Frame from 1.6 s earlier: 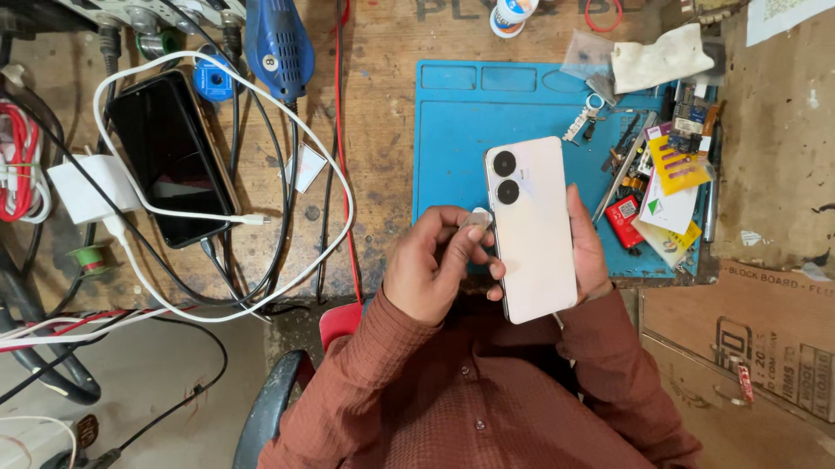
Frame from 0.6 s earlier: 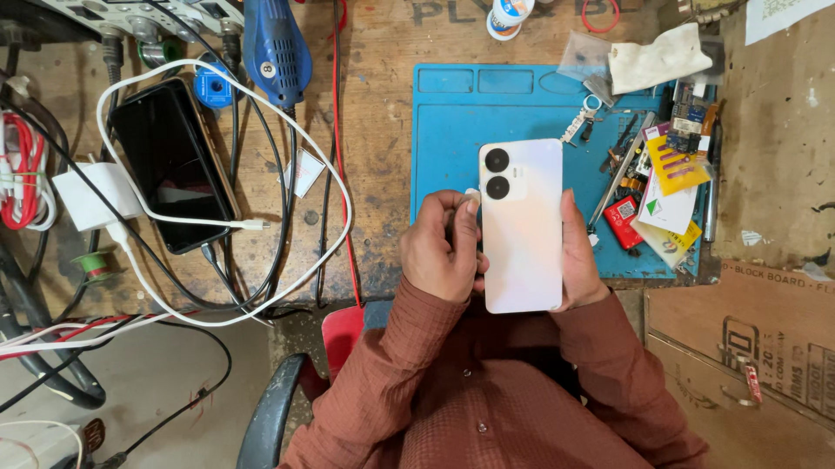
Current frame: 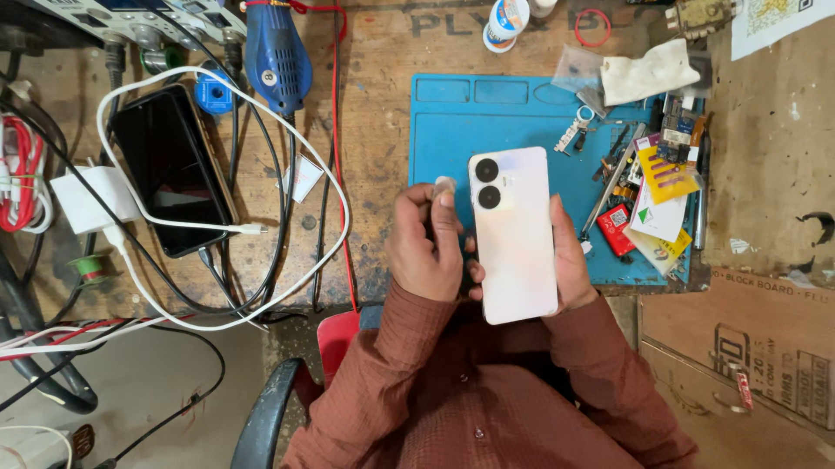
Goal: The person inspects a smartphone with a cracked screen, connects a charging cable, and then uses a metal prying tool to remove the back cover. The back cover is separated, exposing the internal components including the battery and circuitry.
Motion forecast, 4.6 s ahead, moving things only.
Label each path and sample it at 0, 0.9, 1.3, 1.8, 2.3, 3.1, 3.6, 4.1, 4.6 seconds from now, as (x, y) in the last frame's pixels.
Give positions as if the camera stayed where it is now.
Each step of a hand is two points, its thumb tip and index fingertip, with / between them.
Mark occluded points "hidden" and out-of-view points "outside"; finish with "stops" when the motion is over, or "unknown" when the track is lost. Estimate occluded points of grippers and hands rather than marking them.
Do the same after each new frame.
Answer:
smartphone body: (514, 234) (519, 231) (527, 239) (512, 236) (508, 235) (503, 235) (497, 239) (505, 244) (509, 249)
phone back cover, pearl white with grey inside: (514, 234) (518, 230) (520, 228) (501, 209) (453, 200) (441, 202) (421, 189) (405, 183) (391, 179)
thin metal prying tool: (444, 190) (411, 178) stops
left hand: (448, 196)/(442, 195) (514, 310)/(523, 262) (475, 256)/(486, 227) (459, 243)/(463, 217) (427, 233)/(430, 215) (419, 232)/(420, 213) (394, 220)/(396, 199) (376, 209)/(381, 189) (359, 197)/(368, 181)
right hand: (564, 200)/(484, 207) (577, 201)/(497, 192) (544, 225)/(498, 210) (521, 232)/(502, 198) (507, 233)/(499, 193) (501, 233)/(501, 188) (498, 241)/(495, 191) (508, 250)/(498, 194) (511, 256)/(493, 201)

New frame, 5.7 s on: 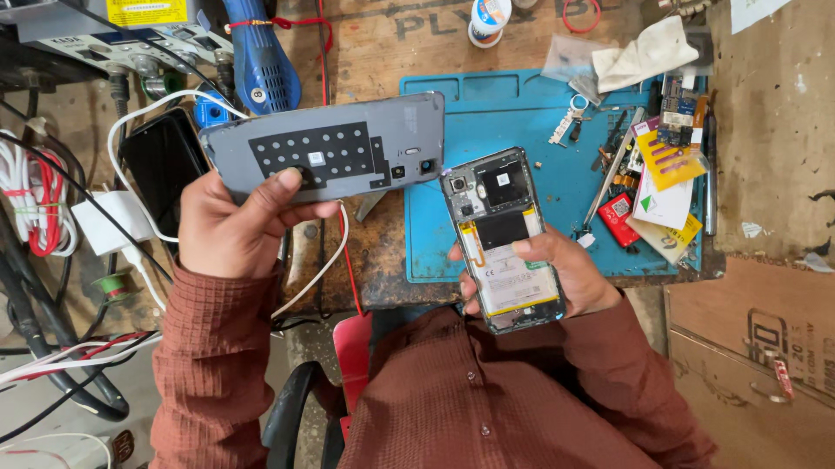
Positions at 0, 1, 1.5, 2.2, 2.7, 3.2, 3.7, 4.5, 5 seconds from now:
smartphone body: (504, 240) (524, 212) (497, 208) (488, 209) (489, 200) stops
phone back cover, pearl white with grey inside: (326, 150) (212, 144) (360, 166) (382, 173) (351, 142) (401, 140) (392, 108) (404, 76) (404, 76)
left hand: (284, 177)/(295, 159) (173, 195)/(172, 167) (315, 225)/(322, 200) (333, 229)/(342, 205) (311, 204)/(317, 166) (371, 185)/(330, 158) (394, 160)/(379, 138) (405, 175)/(365, 130) (391, 210)/(379, 189)
right hand: (522, 251)/(465, 223) (538, 216)/(485, 194) (494, 211)/(492, 186) (483, 207)/(522, 183) (492, 227)/(530, 189) (488, 289)/(503, 211) (491, 289)/(496, 222) (497, 289)/(501, 229) (500, 295)/(501, 235)

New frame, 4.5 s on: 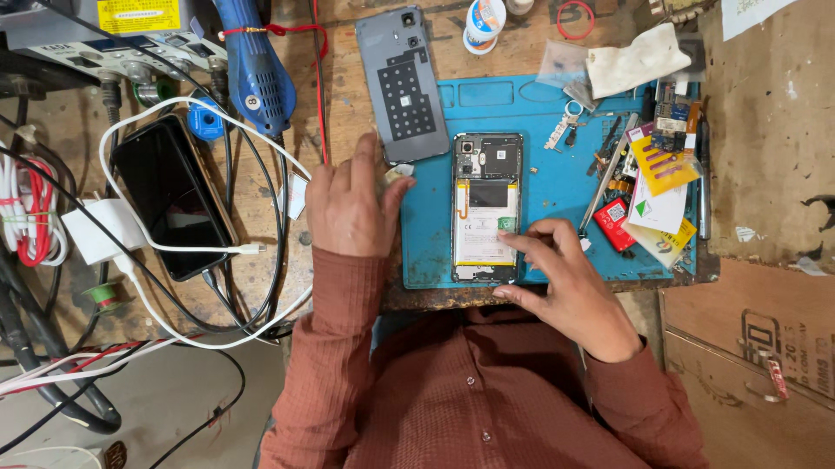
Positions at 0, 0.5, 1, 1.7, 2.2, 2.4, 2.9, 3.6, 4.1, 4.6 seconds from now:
thin metal prying tool: (394, 176) (393, 202) (371, 215) stops
black and teal screwdriver: hidden hidden hidden hidden hidden hidden hidden hidden outside (464, 293)
left hand: (407, 181)/(368, 136) (393, 216)/(381, 195) (452, 259)/(431, 221) (476, 278)/(449, 217) (478, 279)/(453, 223) (481, 277)/(452, 221) outside outside outside (396, 304)/(391, 280)
right hand: (499, 294)/(504, 234) (503, 300)/(504, 241) (509, 287)/(526, 221) (508, 283)/(530, 216) (505, 278)/(529, 228) (501, 279)/(531, 227) (493, 284)/(537, 230) (500, 280)/(550, 225) (503, 291)/(551, 224) (539, 292)/(536, 267)

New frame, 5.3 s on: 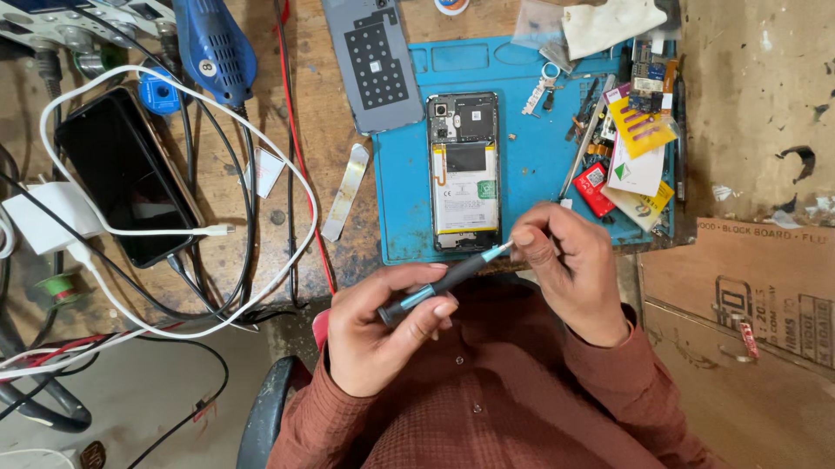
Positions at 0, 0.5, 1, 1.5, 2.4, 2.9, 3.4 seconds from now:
black and teal screwdriver: (446, 281) (441, 309) (445, 253) (446, 128) (450, 141) (452, 140) (502, 110)
left hand: (447, 303)/(441, 270) (454, 321)/(459, 293) (472, 250)/(471, 215) (469, 131)/(448, 110) (475, 139)/(458, 118) (478, 138)/(461, 116) (511, 112)/(498, 90)
right hand: (515, 232)/(521, 239) (498, 290)/(505, 284) (497, 225)/(502, 211) (491, 142)/(509, 116) (488, 143)/(499, 135) (489, 143)/(499, 135) (500, 144)/(512, 117)

